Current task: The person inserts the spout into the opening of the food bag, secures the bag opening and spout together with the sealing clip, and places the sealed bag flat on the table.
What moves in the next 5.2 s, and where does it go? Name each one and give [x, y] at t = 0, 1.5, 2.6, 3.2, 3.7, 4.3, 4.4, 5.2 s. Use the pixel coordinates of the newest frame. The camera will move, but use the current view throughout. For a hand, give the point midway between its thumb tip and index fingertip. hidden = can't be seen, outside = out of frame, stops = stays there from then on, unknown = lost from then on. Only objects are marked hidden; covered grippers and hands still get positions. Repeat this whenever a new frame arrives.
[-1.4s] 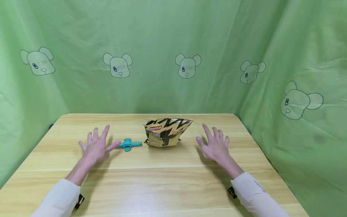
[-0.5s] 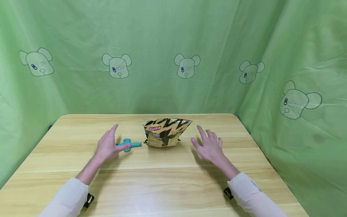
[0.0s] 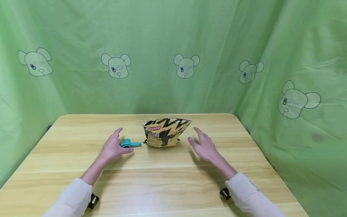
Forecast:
teal capped spout: [126, 143] [127, 143] [135, 149] [146, 152] [152, 150] [155, 149] stops
teal hinged sealing clip: [131, 145] [131, 144] [138, 150] [150, 153] [156, 151] [159, 150] stops
left hand: [137, 137] [138, 142] [145, 147] [157, 151] [162, 149] [166, 148] stops
right hand: [200, 131] [189, 138] [185, 140] [181, 143] [178, 147] stops

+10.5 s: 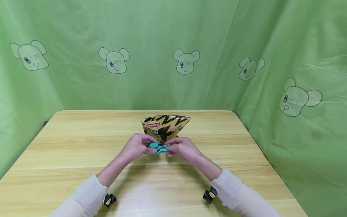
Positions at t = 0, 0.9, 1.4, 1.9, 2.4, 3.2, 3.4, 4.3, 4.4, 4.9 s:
teal capped spout: [155, 146] [156, 148] [153, 147] [152, 146] [152, 145] [151, 144] [151, 143] [149, 142] stops
teal hinged sealing clip: [159, 150] [161, 151] [159, 156] [160, 157] [160, 159] stops
left hand: [166, 147] [167, 148] [164, 146] [163, 146] [163, 145] [162, 142] [162, 142] [159, 139] stops
right hand: [174, 146] [175, 146] [177, 150] [178, 151] [180, 151] [180, 143] [178, 139] [175, 109] [175, 109] [172, 113]

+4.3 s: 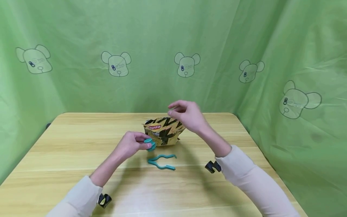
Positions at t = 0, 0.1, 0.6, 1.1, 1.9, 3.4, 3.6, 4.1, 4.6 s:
teal capped spout: [150, 144] [150, 143] [150, 143] [148, 141] [142, 121] [146, 119] stops
left hand: [160, 141] [160, 141] [160, 140] [158, 138] [152, 119] [157, 118] [157, 118] [158, 119] [159, 120]
right hand: [176, 111] [176, 112] [173, 116] stops

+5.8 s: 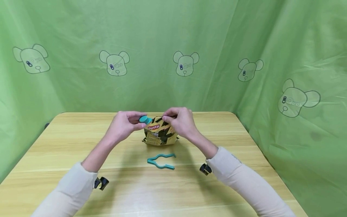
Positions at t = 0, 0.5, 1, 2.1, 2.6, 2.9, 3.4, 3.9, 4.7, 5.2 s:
teal hinged sealing clip: [161, 162] [161, 162] [161, 162] [161, 161] [162, 161] [161, 162] [159, 160] [152, 154] [136, 143] [129, 133]
left hand: [156, 120] [148, 130] [155, 144] [165, 163] [164, 165] [164, 165] [162, 163] [154, 157] [138, 144] [132, 137]

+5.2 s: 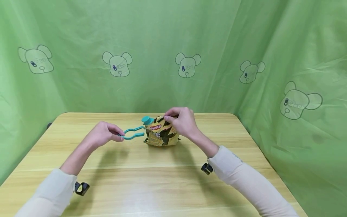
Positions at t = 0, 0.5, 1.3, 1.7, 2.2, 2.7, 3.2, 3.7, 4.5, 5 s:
teal hinged sealing clip: [132, 133] [132, 130] [139, 127] [144, 125] [149, 123] stops
left hand: [134, 137] [135, 134] [142, 132] [146, 130] [151, 129] [153, 124] stops

